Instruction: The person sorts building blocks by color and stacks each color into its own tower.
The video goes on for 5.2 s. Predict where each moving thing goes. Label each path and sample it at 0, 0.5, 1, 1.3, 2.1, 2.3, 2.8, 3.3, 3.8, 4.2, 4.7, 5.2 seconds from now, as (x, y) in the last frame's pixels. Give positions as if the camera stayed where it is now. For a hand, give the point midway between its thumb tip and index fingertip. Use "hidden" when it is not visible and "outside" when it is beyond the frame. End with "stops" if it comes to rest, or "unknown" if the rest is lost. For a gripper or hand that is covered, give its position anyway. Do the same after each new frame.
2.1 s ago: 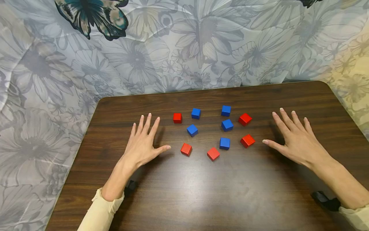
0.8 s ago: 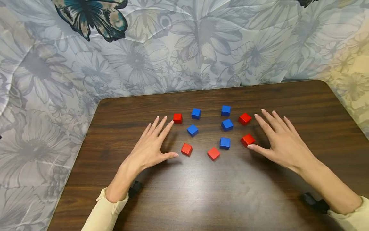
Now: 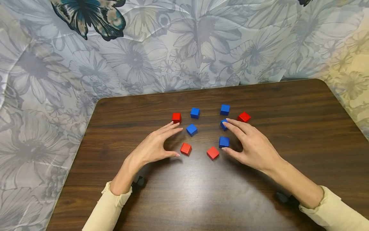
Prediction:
red cube block: (186, 149) (186, 149) (186, 149) (186, 149) (186, 149) (186, 149) (186, 147) (180, 147) (174, 149) (172, 153) (169, 156) (168, 157)
left hand: (185, 143) (187, 144) (187, 145) (188, 147) (188, 149) (188, 149) (188, 147) (182, 148) (176, 151) (174, 154) (171, 158) (170, 158)
right hand: (229, 137) (214, 141) (203, 146) (201, 147) (195, 150) (195, 151) (193, 149) (187, 149) (181, 152) (178, 154) (175, 158) (175, 159)

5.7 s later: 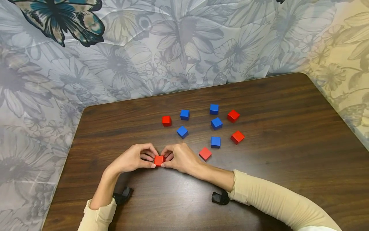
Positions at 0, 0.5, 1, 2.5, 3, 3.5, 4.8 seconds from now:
right hand: (166, 162) (176, 150) (189, 143) (212, 143) (214, 148) (214, 152) (211, 158)

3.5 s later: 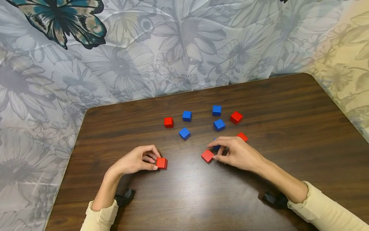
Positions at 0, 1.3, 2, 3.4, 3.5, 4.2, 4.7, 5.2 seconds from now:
red cube block: (208, 156) (208, 159) (202, 160) (182, 157) (181, 157) (173, 158) (171, 159) (170, 162)
right hand: (217, 154) (213, 160) (207, 160) (187, 159) (186, 159) (178, 160) (176, 161) (175, 163)

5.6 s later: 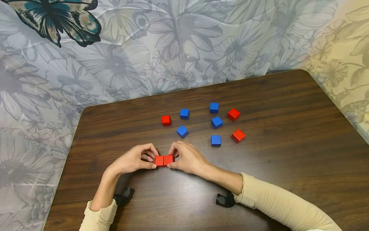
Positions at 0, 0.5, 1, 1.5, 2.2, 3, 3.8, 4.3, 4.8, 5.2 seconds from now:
right hand: (173, 162) (173, 162) (172, 162) (175, 155) (189, 144) (211, 131) (226, 126) (236, 126) (243, 127) (245, 130)

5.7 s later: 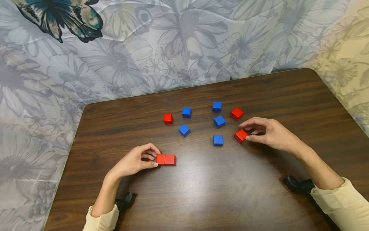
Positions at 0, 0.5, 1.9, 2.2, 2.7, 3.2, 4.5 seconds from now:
red cube block: (241, 135) (241, 136) (241, 131) (239, 132) (232, 135) (224, 140) (196, 147)
right hand: (249, 133) (248, 135) (248, 132) (245, 133) (239, 137) (231, 142) (202, 149)

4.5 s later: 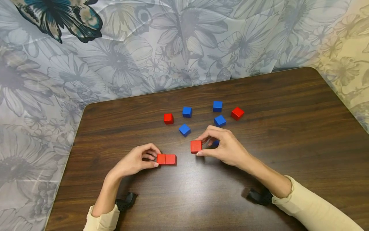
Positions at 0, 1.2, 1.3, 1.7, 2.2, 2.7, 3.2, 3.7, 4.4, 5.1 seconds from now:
red cube block: (196, 147) (174, 151) (172, 151) (169, 150) (164, 153) (161, 156) stops
right hand: (202, 150) (179, 154) (177, 154) (174, 153) (169, 156) (166, 158) (165, 159) (165, 159) (165, 159) (168, 149)

